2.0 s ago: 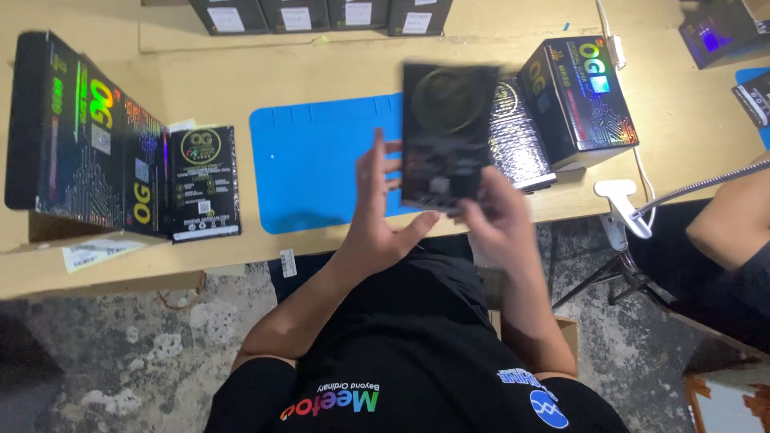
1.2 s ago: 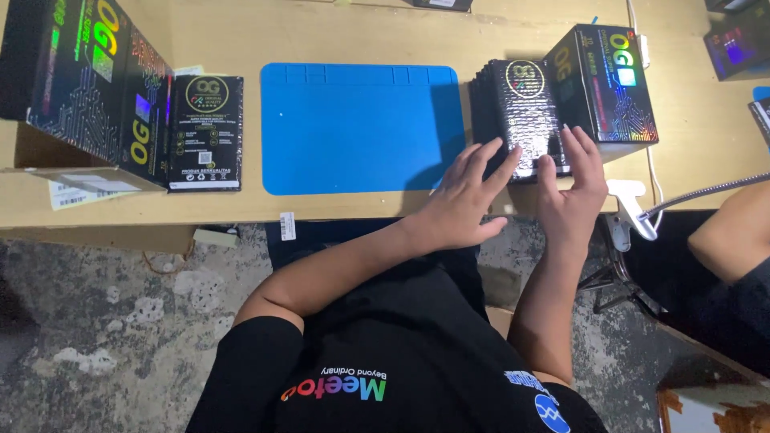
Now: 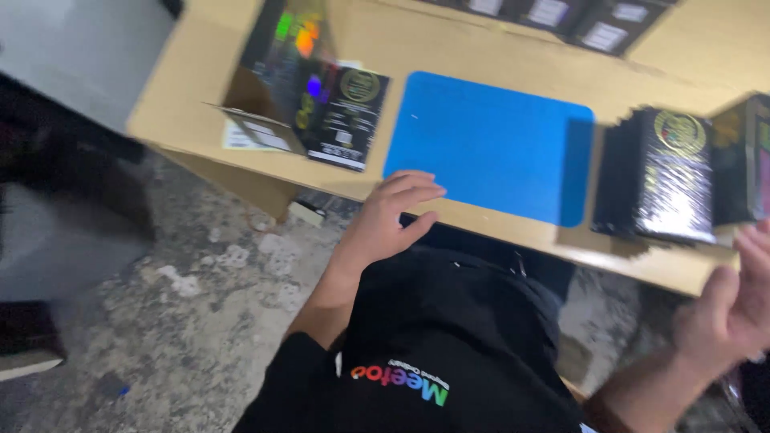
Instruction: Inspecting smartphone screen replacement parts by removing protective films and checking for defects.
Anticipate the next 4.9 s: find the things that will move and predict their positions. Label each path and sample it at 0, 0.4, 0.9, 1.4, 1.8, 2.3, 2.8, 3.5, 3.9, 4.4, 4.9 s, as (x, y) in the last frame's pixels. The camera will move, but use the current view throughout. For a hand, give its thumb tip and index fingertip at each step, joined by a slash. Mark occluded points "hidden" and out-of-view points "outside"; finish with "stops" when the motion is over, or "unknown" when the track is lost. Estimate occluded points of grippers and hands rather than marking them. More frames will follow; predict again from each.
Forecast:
black OG bubble pouch: (350, 117) (351, 116) (364, 132) (485, 199) (499, 224) (473, 205) (404, 144) stops
smartphone screen with flex cable: hidden hidden hidden hidden hidden (577, 228) (598, 247) (524, 136) (508, 130) (506, 135) (507, 139)
left hand: (437, 213)/(446, 193) (379, 161)/(370, 136) (390, 162)/(345, 118) (451, 224)/(491, 174) (457, 239)/(516, 204) (434, 230)/(485, 179) (469, 251)/(485, 175) (496, 211)/(527, 145) (496, 200)/(516, 138) (480, 197)/(509, 140) (481, 198)/(510, 143)
right hand: (728, 265)/(739, 240) (522, 248)/(506, 253) (516, 245)/(506, 254) (545, 228)/(543, 222) (537, 250)/(524, 236) (591, 248)/(581, 250) (654, 253)/(643, 258) (595, 227)/(552, 245) (551, 217)/(501, 203) (523, 220)/(490, 208) (521, 222)/(491, 210)

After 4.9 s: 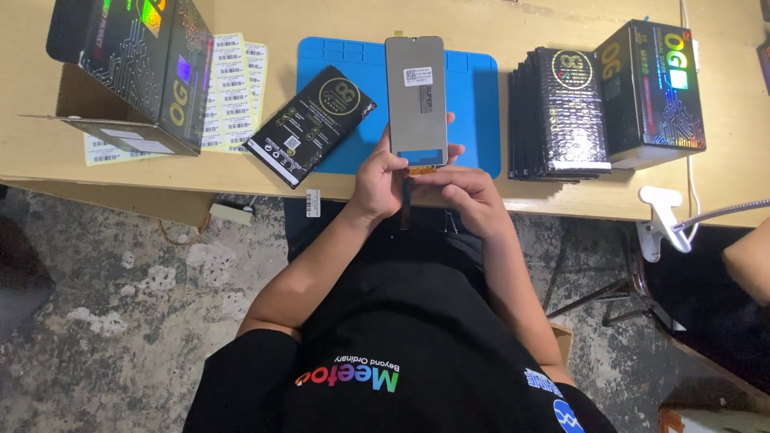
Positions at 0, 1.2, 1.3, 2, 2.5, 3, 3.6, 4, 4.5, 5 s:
left hand: (404, 170)/(421, 106) (413, 167)/(424, 103) (414, 167)/(423, 103) (402, 137)/(425, 100) (402, 139)/(423, 101) (399, 129)/(416, 97) (402, 133)/(423, 104) (404, 135)/(425, 104) (400, 141)/(421, 102) (398, 141)/(431, 108)
right hand: (447, 188)/(416, 180) (439, 192)/(418, 170) (437, 194)/(418, 169) (433, 202)/(414, 172) (430, 241)/(408, 216) (429, 271)/(409, 242) (432, 235)/(419, 206) (433, 221)/(419, 200) (439, 219)/(423, 198) (456, 215)/(425, 199)

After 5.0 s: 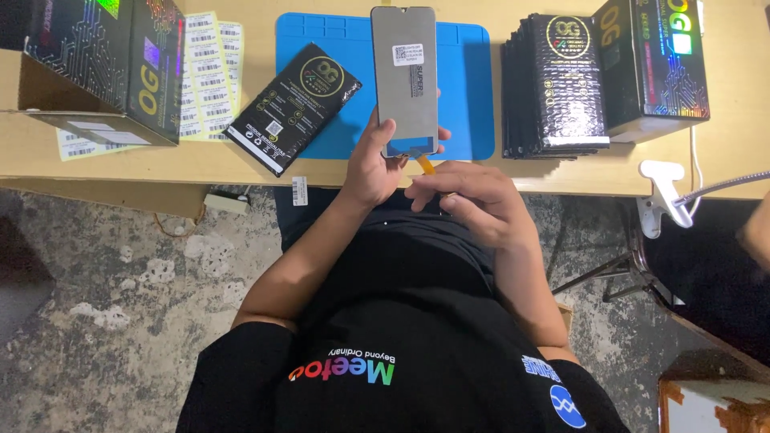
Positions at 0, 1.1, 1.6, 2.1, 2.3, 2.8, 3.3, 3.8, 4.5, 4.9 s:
smartphone screen with flex cable: (405, 81) (418, 85) (415, 83) (412, 84) (412, 84) (412, 83) (412, 82) (412, 82) (430, 84) (461, 83)
left hand: (385, 123)/(418, 86) (414, 138)/(413, 94) (414, 130)/(412, 90) (414, 139)/(414, 92) (419, 139)/(413, 91) (415, 138)/(413, 91) (411, 140)/(412, 100) (413, 142)/(411, 99) (421, 148)/(429, 91) (421, 151)/(436, 84)
right hand: (446, 201)/(413, 184) (445, 139)/(456, 91) (426, 141)/(442, 90) (405, 162)/(436, 95) (406, 152)/(438, 91) (417, 152)/(447, 94) (421, 156)/(451, 99) (430, 152)/(451, 98) (431, 162)/(435, 102) (445, 136)/(441, 104)

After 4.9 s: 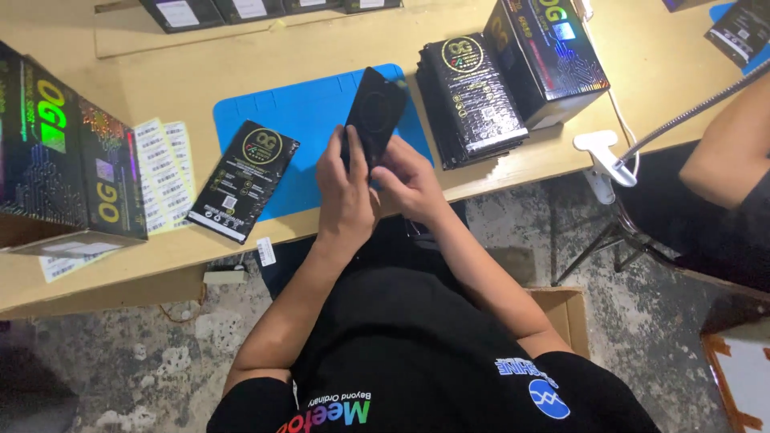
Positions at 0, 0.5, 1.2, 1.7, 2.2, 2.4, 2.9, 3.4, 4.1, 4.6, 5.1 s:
smartphone screen with flex cable: (374, 120) (380, 126) (375, 128) (361, 121) (372, 124) (364, 114) (355, 114) (351, 114) (344, 120) (351, 120) (355, 139)
clear printed protective film: (374, 120) (380, 126) (373, 128) (360, 127) (341, 174) (326, 176) (293, 192) (289, 213) (297, 221) (348, 179) (370, 138)
left hand: (363, 186)/(352, 128) (355, 183)/(358, 163) (362, 191)/(363, 176) (350, 187)/(352, 157) (343, 191)/(344, 178) (348, 188)/(348, 176) (352, 197)/(350, 189) (355, 204)/(356, 198) (328, 164)/(346, 164) (336, 185)/(332, 155) (355, 197)/(346, 168)
right hand: (372, 169)/(361, 143) (384, 154)/(373, 133) (409, 69)/(407, 68) (361, 118)/(370, 125) (300, 231)/(301, 235) (289, 243)/(298, 243) (259, 245)/(274, 249) (274, 265)/(286, 267) (296, 275)/(296, 273) (397, 176)/(402, 177) (428, 104)/(425, 109)

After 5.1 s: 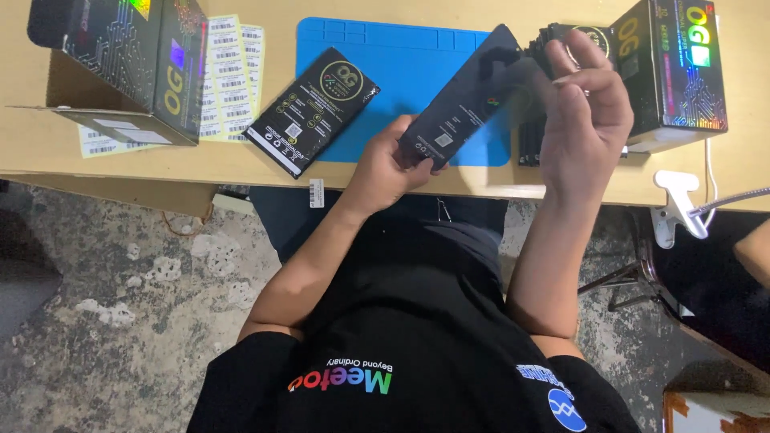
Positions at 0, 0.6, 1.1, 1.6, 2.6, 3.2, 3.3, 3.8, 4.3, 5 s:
smartphone screen with flex cable: (461, 99) (485, 123) (488, 126) (482, 125) (484, 132) (485, 145) (485, 148) (479, 154) (482, 160) (484, 165)
clear printed protective film: (484, 102) (487, 133) (489, 147) (486, 161) (485, 157) (485, 147) (485, 148) (479, 154) (481, 156) (488, 147)
left hand: (439, 162)/(437, 128) (429, 155)/(431, 122) (418, 147)/(422, 118) (414, 146)/(418, 112) (412, 147)/(420, 126) (417, 163)/(433, 138) (417, 162)/(433, 139) (411, 141)/(424, 138) (411, 137)/(430, 143) (420, 146)/(425, 167)
right hand: (568, 84)/(562, 87) (570, 140)/(570, 145) (564, 159)/(562, 166) (556, 158)/(554, 164) (561, 165)/(557, 173) (570, 149)/(568, 149) (567, 154)/(564, 159) (549, 165)/(551, 170) (556, 161)/(555, 165) (572, 137)/(571, 138)

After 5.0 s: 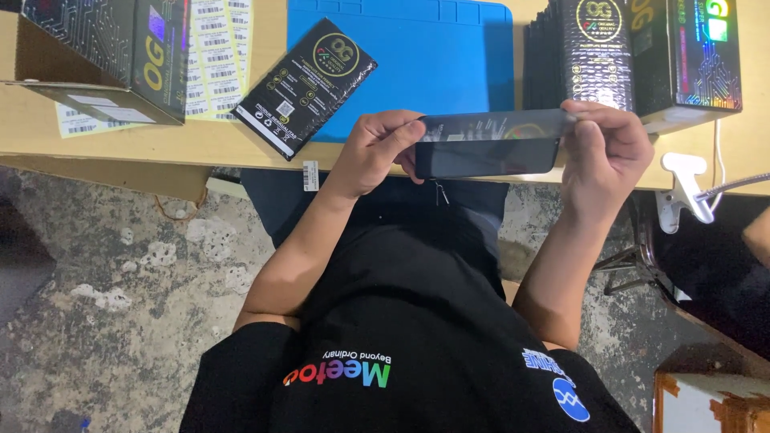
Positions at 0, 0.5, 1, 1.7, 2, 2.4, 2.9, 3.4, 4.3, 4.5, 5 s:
smartphone screen with flex cable: (488, 147) (490, 147) (489, 162) (483, 115) (471, 78) (481, 86) (477, 88) (460, 68) (410, 33) (400, 34) (398, 43)
clear printed protective film: (493, 127) (495, 126) (507, 146) (483, 115) (471, 78) (481, 86) (477, 88) (460, 68) (410, 33) (400, 34) (398, 43)
left hand: (422, 126)/(426, 149) (423, 124)/(433, 146) (435, 140)/(412, 172) (420, 120)/(433, 121) (423, 130)/(423, 107) (431, 137)/(426, 114) (429, 141)/(424, 115) (426, 139)/(416, 107) (429, 109)/(409, 82) stops
right hand: (583, 117)/(581, 118) (585, 121)/(581, 125) (603, 124)/(595, 129) (614, 134)/(612, 148) (476, 195)/(490, 110) (445, 197)/(441, 126) (566, 137)/(590, 78) (438, 150)/(442, 113) (441, 119)/(437, 93) (443, 108)/(438, 82) (474, 89)/(444, 66)

